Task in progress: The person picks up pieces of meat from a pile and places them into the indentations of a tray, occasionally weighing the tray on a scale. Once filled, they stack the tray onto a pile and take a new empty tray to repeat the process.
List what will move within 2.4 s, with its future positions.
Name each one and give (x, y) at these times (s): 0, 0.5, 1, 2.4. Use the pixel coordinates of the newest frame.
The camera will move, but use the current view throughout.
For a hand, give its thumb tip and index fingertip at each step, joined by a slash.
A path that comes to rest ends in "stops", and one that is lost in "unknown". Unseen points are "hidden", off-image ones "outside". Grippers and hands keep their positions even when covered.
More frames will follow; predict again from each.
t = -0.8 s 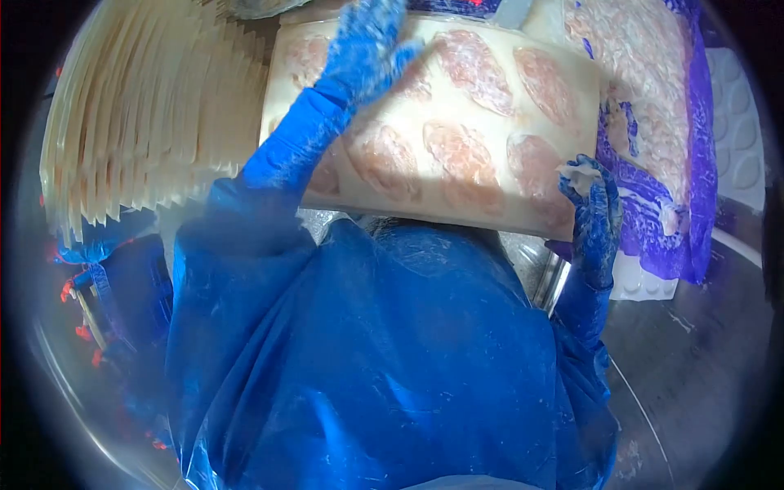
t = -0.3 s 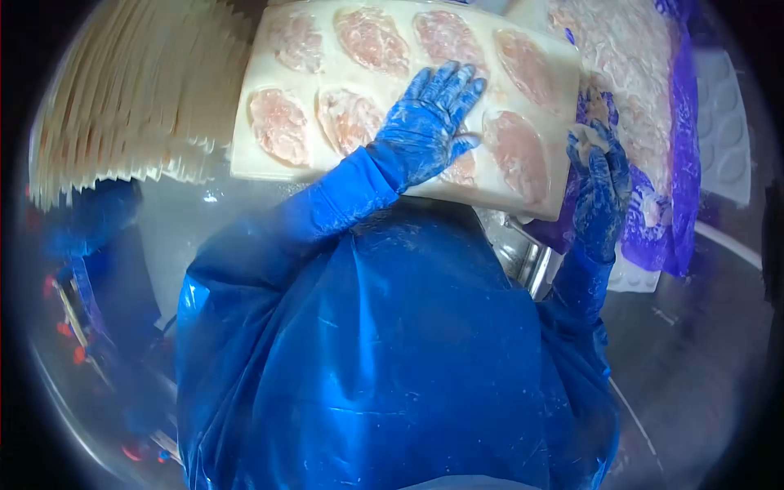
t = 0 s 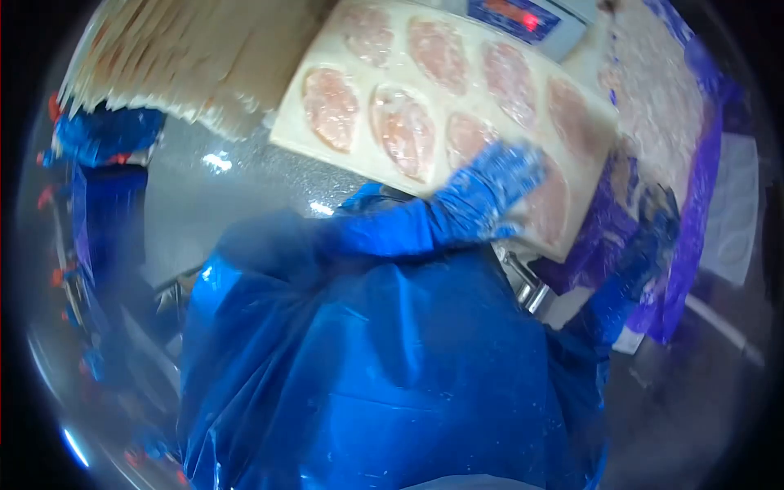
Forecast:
small piece of raw meat: (653, 202) (597, 152) (522, 133) hidden
left hand: (520, 226)/(541, 173) (509, 164)/(510, 102) (399, 152)/(380, 91) (302, 146)/(304, 114)
right hand: (651, 205)/(652, 181) (618, 154)/(605, 136) (543, 139)/(529, 125) (351, 174)/(333, 138)

